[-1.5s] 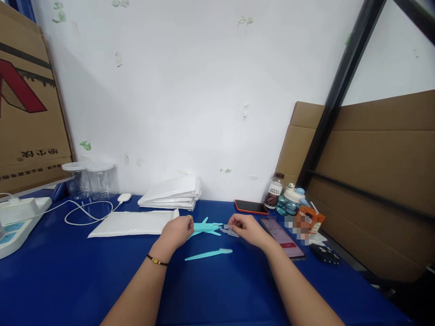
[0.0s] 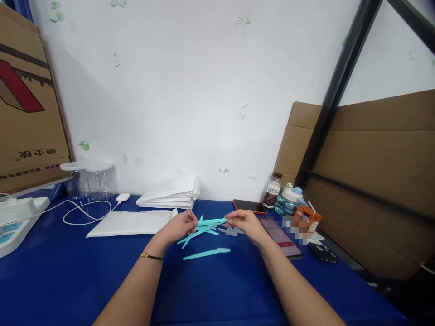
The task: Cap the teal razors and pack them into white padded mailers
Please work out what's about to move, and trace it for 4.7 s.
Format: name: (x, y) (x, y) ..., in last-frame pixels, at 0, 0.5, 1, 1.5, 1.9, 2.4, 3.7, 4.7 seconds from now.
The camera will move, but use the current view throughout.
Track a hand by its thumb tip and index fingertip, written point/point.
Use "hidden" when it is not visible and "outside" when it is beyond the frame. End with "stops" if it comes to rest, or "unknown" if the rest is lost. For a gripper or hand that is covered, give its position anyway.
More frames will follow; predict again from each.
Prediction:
teal razor: (209, 223) (209, 244) stops
teal razor: hidden hidden hidden (212, 219) (211, 224) (204, 250) stops
clear razor cap: (223, 220) (225, 244) stops
clear razor cap: hidden hidden (228, 225) (226, 215) (220, 222) hidden (224, 249) (224, 249)
left hand: (197, 225)/(197, 225) (198, 235)/(195, 232) (197, 226)/(197, 232) (206, 221)/(202, 234) (209, 225)/(204, 238) (195, 231)/(190, 229) (185, 221)/(187, 222) (195, 225)/(197, 225)
right hand: (229, 221)/(226, 218) (232, 234)/(229, 234) (232, 228)/(230, 230) (231, 215)/(228, 215) (225, 222)/(222, 222) (224, 236)/(223, 237) (221, 225)/(221, 226) (218, 227)/(219, 228)

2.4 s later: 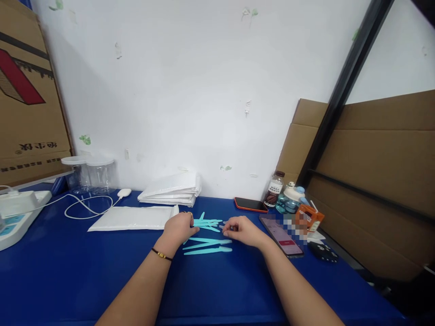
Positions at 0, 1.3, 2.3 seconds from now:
left hand: (196, 227)/(191, 226) (186, 217)/(188, 219) (196, 221)/(198, 222)
right hand: (225, 233)/(224, 234) (222, 222)/(222, 223) (219, 224)/(220, 225)

